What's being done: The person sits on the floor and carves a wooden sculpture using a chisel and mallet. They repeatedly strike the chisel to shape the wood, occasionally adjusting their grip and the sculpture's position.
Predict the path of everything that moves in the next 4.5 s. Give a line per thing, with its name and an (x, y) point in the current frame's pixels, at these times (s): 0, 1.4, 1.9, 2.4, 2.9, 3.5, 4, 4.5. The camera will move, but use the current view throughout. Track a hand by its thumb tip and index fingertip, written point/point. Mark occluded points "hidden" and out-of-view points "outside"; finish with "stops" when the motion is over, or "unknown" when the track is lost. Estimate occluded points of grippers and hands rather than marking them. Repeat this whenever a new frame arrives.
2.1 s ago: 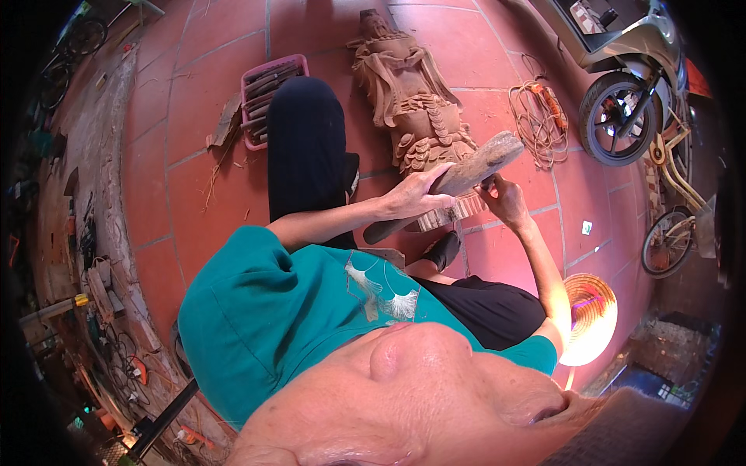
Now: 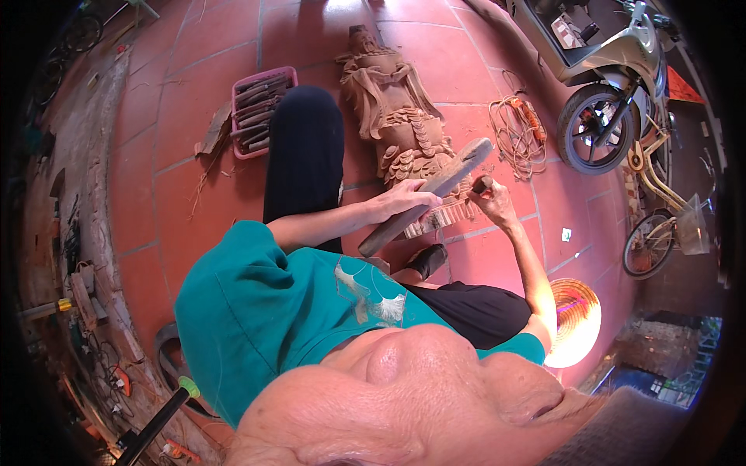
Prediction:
long wooden mallet: (428, 196) (420, 191) (424, 188) (441, 177) (453, 157) (445, 158) (432, 149) (441, 161)
left hand: (440, 200)/(436, 201) (438, 199)/(430, 193) (438, 199)/(431, 196) (466, 190)/(468, 161) (488, 173)/(493, 152) (489, 175)/(493, 155) (490, 167)/(492, 144) (491, 172)/(495, 145)
right hand: (469, 193)/(475, 186) (486, 189)/(487, 186) (484, 179)/(486, 176) (479, 180)/(480, 176) (482, 185)/(482, 183) (481, 181)/(479, 180) (483, 188)/(487, 184) (486, 190)/(485, 187)

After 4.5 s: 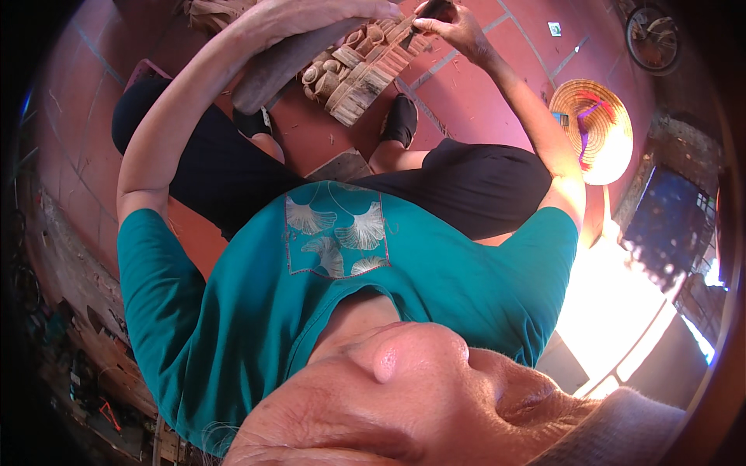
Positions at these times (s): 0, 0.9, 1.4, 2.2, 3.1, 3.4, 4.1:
long wooden mallet: (312, 37) (322, 40) (333, 41) (353, 37) (302, 45) (310, 44) (351, 56)
dark-handled carving chisel: (427, 16) (430, 14) (435, 21) (424, 26) (422, 12) (404, 23) (413, 30)
left hand: (390, 9)/outside (398, 18)/outside (401, 27)/outside (399, 31)/outside (367, 19)/outside (357, 33)/outside (369, 79)/(338, 20)
right hand: (418, 22)/(417, 18) (420, 20)/(418, 13) (430, 24)/(426, 16) (411, 30)/(408, 21) (411, 22)/(412, 9) (393, 35)/(397, 19) (393, 40)/(396, 26)

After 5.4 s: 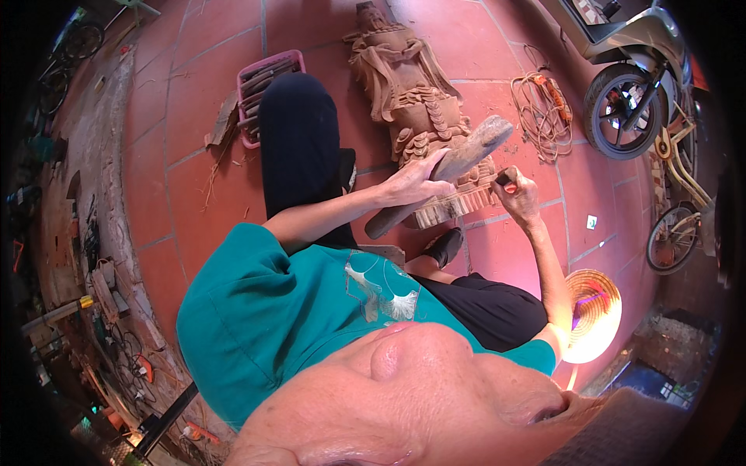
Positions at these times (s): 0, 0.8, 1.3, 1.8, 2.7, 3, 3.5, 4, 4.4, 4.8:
long wooden mallet: (441, 177) (437, 179) (438, 182) (437, 181) (425, 162) (426, 160) (427, 161) (431, 161) (435, 164) (450, 169)
dark-handled carving chisel: (502, 179) (501, 175) (499, 175) (499, 175) (515, 173) (511, 168) (514, 161) (511, 157) stops
left hand: (452, 190)/(448, 150) (450, 192)/(446, 151) (449, 193)/(447, 155) (449, 194)/(446, 156) (440, 172)/(438, 142) (439, 172)/(437, 146) (440, 172)/(438, 147) (443, 174)/(438, 143) (446, 176)/(442, 142) (457, 184)/(459, 145)
right hand: (494, 181)/(503, 176) (491, 180)/(500, 174) (491, 180)/(499, 173) (491, 181)/(499, 173) (503, 174)/(505, 171) (503, 169)/(504, 164) (503, 160)/(506, 156) (499, 158)/(503, 151) (494, 160)/(500, 150) (490, 160)/(498, 145)

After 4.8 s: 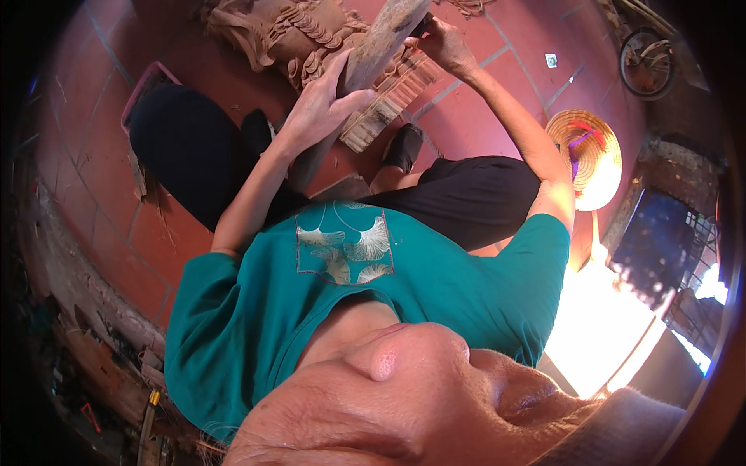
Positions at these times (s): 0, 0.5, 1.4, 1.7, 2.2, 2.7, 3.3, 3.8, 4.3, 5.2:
long wooden mallet: (353, 79) (350, 79) (320, 42) (339, 49) (324, 51) (334, 53) (315, 48) (335, 50) (321, 49) (315, 49)
dark-handled carving chisel: (420, 28) (421, 26) (406, 31) (407, 33) (415, 29) (401, 38) (409, 27) (411, 33) (419, 24) (410, 26)
left hand: (369, 92)/(352, 47) (369, 92)/(352, 45) (366, 41)/outside (365, 58)/(360, 9) (375, 38)/outside (365, 58)/(354, 12) (374, 32)/outside (369, 56)/(357, 12) (370, 37)/outside (373, 32)/outside
right hand: (402, 42)/(404, 21) (404, 41)/(409, 22) (391, 43)/(401, 25) (393, 45)/(401, 32) (399, 40)/(404, 33) (388, 49)/(396, 36) (393, 41)/(398, 28) (393, 42)/(400, 32) (405, 32)/(409, 27) (396, 34)/(402, 27)

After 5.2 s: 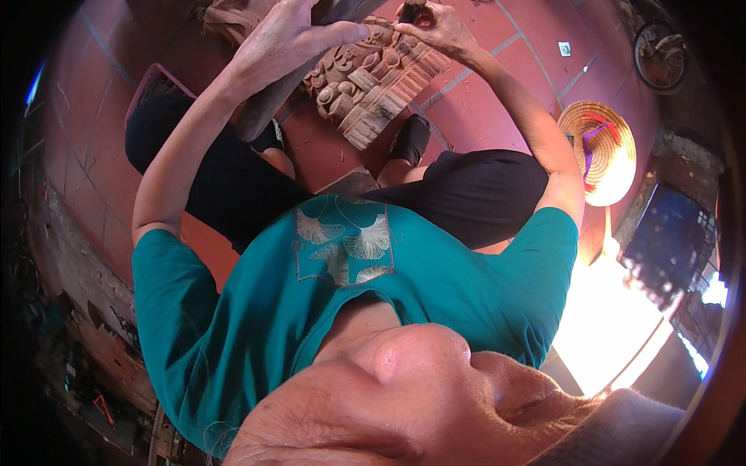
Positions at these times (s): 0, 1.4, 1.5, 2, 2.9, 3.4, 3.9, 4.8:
long wooden mallet: (305, 49) (335, 53) (334, 51) (319, 50) (316, 58) (320, 60) (318, 62) (324, 57)
dark-handled carving chisel: (411, 16) (414, 26) (414, 23) (404, 25) (390, 26) (412, 19) (400, 30) (395, 25)
left hand: (365, 29)/outside (371, 46)/outside (370, 46)/outside (360, 48)/outside (353, 59)/(332, 14) (357, 64)/(340, 20) stops
right hand: (397, 25)/(403, 17) (394, 29)/(401, 19) (395, 28)/(402, 19) (390, 35)/(396, 22) (380, 37)/(387, 22) (395, 32)/(405, 20) (387, 44)/(403, 30) (382, 39)/(399, 28)

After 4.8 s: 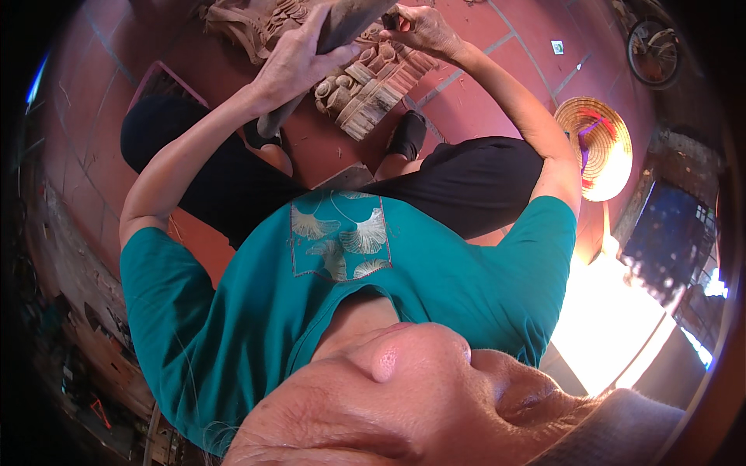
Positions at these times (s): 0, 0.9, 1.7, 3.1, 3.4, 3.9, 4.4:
long wooden mallet: (323, 49) (354, 37) (342, 39) (332, 39) (335, 39) stops
dark-handled carving chisel: (392, 22) (430, 17) (420, 16) stops
left hand: (355, 55)/(337, 12) (374, 51)/(355, 22) (377, 42)/(360, 27) (366, 42)/(345, 42) (372, 45)/(353, 42) (384, 39)/(362, 32) (381, 37)/(360, 29)
right hand: (379, 35)/(395, 25) (400, 24)/(414, 16) (405, 26)/(407, 17) stops

